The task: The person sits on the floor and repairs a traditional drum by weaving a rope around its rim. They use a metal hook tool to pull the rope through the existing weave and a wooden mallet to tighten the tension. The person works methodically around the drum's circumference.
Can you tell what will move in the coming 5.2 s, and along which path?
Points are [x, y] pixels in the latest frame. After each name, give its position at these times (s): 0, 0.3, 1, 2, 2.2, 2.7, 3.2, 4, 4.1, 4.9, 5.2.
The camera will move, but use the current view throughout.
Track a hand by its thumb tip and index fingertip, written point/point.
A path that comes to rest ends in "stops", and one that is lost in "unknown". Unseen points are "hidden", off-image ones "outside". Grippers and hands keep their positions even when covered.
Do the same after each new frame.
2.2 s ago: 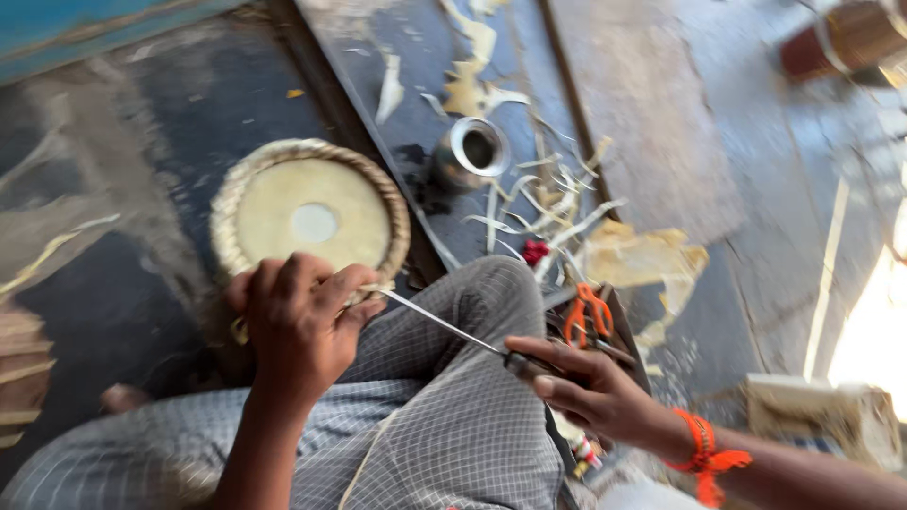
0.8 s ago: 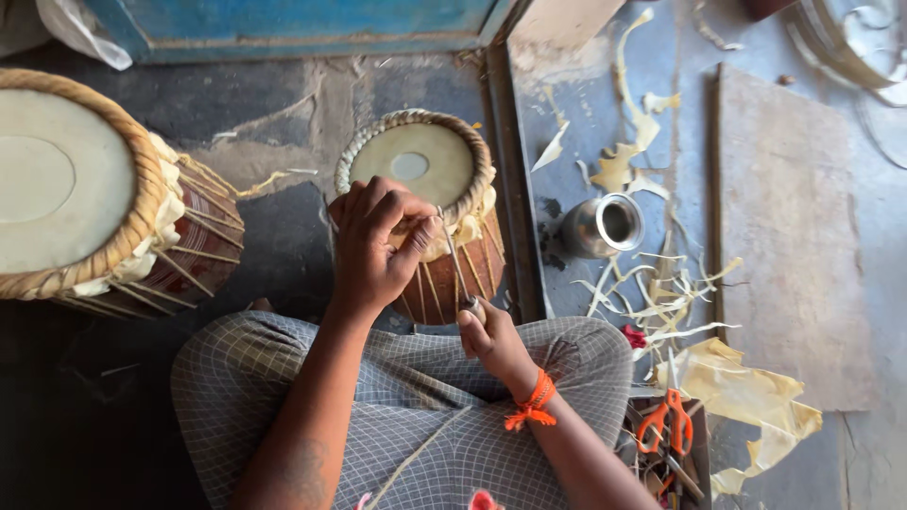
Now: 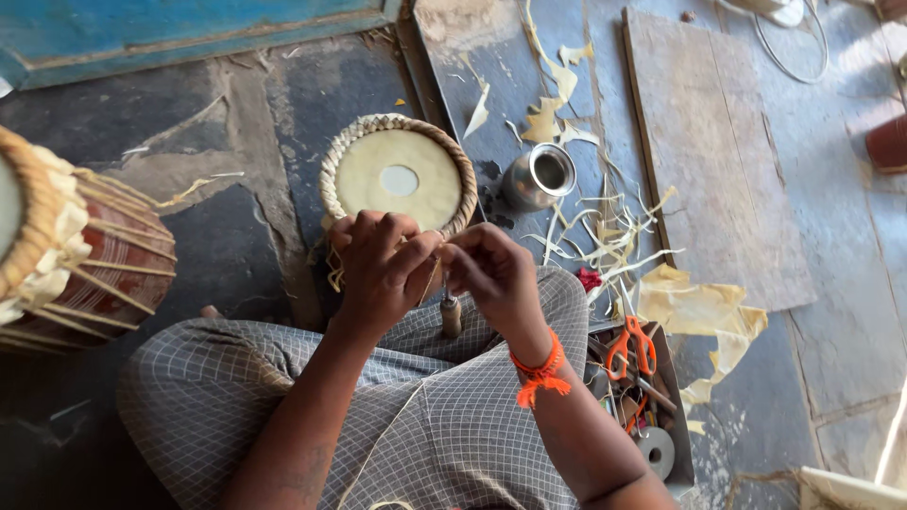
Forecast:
small drum with braided rim: [397, 198] [397, 199] [392, 196] [390, 192] [387, 194] [387, 188] [386, 173] [420, 215] [418, 217] [408, 217] [417, 217]
wooden-handled metal awl: [451, 302] [451, 302] [451, 302] [451, 302] [451, 302] [451, 302] [451, 302] [451, 302] [451, 302] [553, 291] [611, 285]
thin rawhide strip: [377, 439] [377, 439] [377, 439] [377, 439] [377, 439] [377, 439] [377, 439] [377, 439] [377, 439] [400, 463] [724, 285]
left hand: [441, 251]/[438, 243] [435, 241]/[433, 230] [444, 248]/[439, 225] [432, 235]/[422, 233] [434, 236]/[423, 227] [438, 237]/[425, 216] [391, 109]/[380, 102] [452, 279]/[450, 267] [449, 280]/[450, 271] [443, 282]/[441, 265] [444, 281]/[431, 259]
right hand: [454, 252]/[452, 251] [449, 251]/[448, 248] [447, 249]/[448, 245] [453, 238]/[451, 225] [447, 232]/[447, 228] [458, 255]/[460, 248] [453, 350]/[448, 335] [455, 276]/[451, 278] [449, 277]/[449, 283] [497, 468]/[483, 447] [559, 330]/[558, 334]

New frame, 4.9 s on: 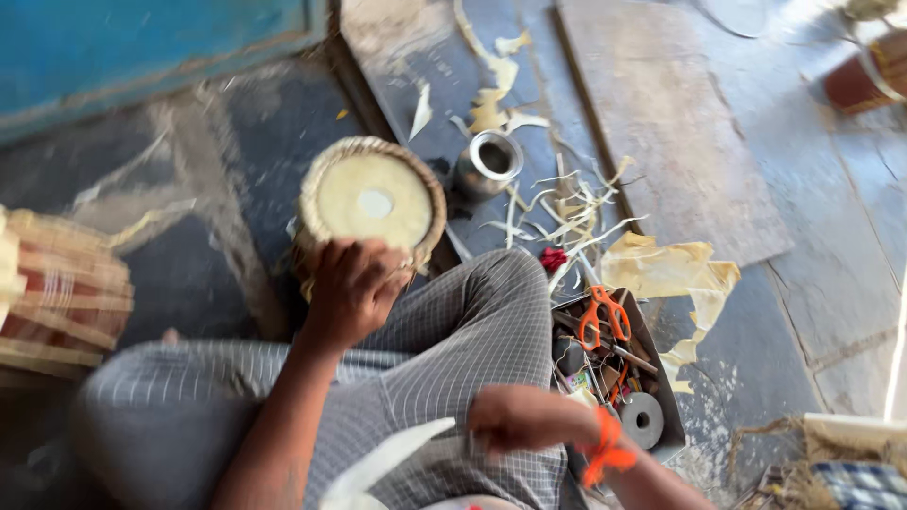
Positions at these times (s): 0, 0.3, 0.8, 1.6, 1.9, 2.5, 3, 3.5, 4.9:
small drum with braided rim: [368, 213] [383, 209] [378, 204] [369, 208] [374, 218] [379, 227] [370, 233] [369, 230] [362, 240]
wooden-handled metal awl: [504, 267] [559, 255] [602, 266] [496, 209] [555, 228] [550, 161] [548, 170] [450, 144] [399, 159]
thin rawhide strip: [385, 456] [669, 223] hidden hidden hidden hidden hidden hidden hidden
left hand: [411, 273]/[406, 256] [411, 272]/[394, 250] [401, 265]/[386, 228] [404, 261]/[391, 258] [398, 268]/[384, 271] [391, 253]/[379, 259] [365, 243]/[365, 229] [356, 235]/[360, 218] [371, 259]/[364, 245]
right hand: [486, 453]/[471, 434] [518, 302]/[521, 307] [532, 269]/[522, 285] [489, 241]/[499, 206] [569, 233]/[575, 225] [572, 158]/[579, 136] [613, 112]/[583, 129] [485, 52]/[468, 78] [486, 147]/[478, 122]

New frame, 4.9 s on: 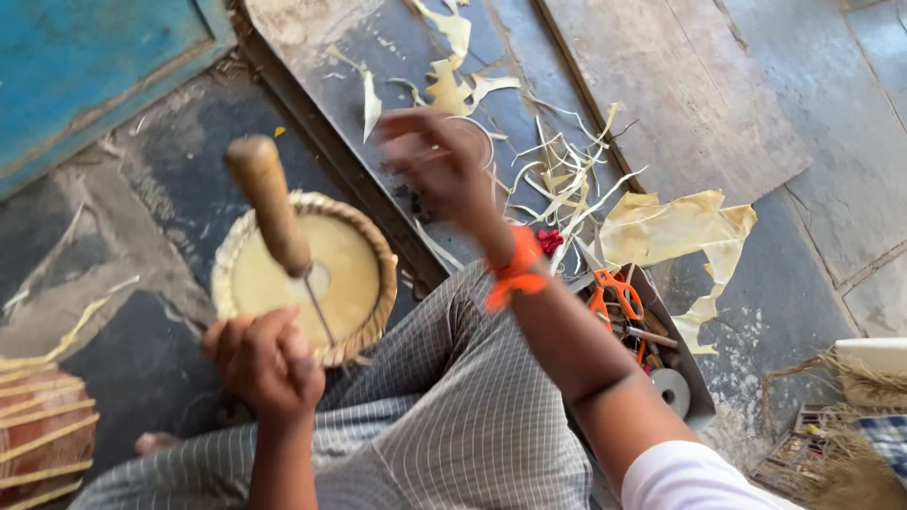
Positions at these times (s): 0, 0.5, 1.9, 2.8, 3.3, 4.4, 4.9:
small drum with braided rim: [305, 280] [306, 284] [317, 240] [317, 240] [317, 240] [299, 264] [318, 243]
wooden-handled metal awl: [281, 234] [281, 234] [281, 234] [281, 234] [281, 234] [306, 177] [467, 441]
pale rawhide lacing strip: hidden hidden [366, 497] [368, 436] [375, 423] [344, 458] [350, 420]
left hand: [299, 330]/[293, 306] [292, 317]/[293, 307] [255, 438]/[289, 403] [321, 347]/[318, 339] [332, 340]/[329, 336] [336, 330]/[357, 313] [334, 326]/[304, 298]
right hand: [412, 150]/[397, 120] [493, 138]/[492, 135] [454, 499]/[451, 489] [415, 311]/[421, 318] [400, 325]/[409, 327] [206, 129]/[211, 25] [452, 477]/[422, 468]

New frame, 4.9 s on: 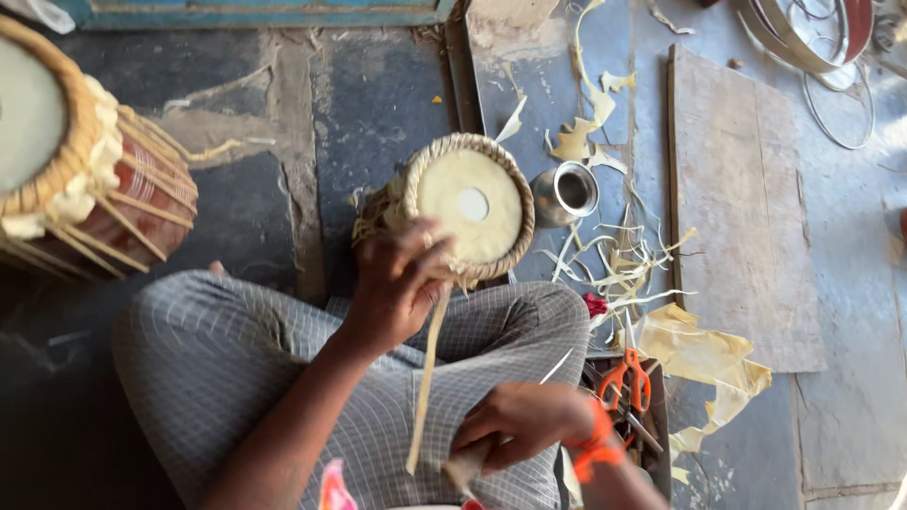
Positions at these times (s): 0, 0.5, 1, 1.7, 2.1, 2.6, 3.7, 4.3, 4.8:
small drum with braided rim: [456, 213] [429, 206] [428, 212] [418, 215] [431, 218] [428, 216] [445, 208] [439, 217] [438, 216]
pale rawhide lacing strip: [427, 368] [401, 366] [438, 312] [418, 281] [431, 301] [431, 289] [484, 284] [502, 276] [524, 285]
left hand: [446, 284]/[444, 247] [437, 307]/[409, 283] [436, 294]/[424, 266] [409, 317]/[412, 316] [430, 325]/[431, 323] [429, 318]/[432, 319] [442, 308]/[428, 307] [426, 313]/[422, 307] [435, 300]/[436, 297]
right hand: [482, 466]/[455, 446] [438, 251]/[450, 226] [470, 224]/[464, 218] [452, 249]/[466, 224] [452, 261]/[461, 247] [455, 254]/[463, 238] [464, 257]/[470, 252] [467, 273]/[467, 238] [503, 250]/[490, 255]

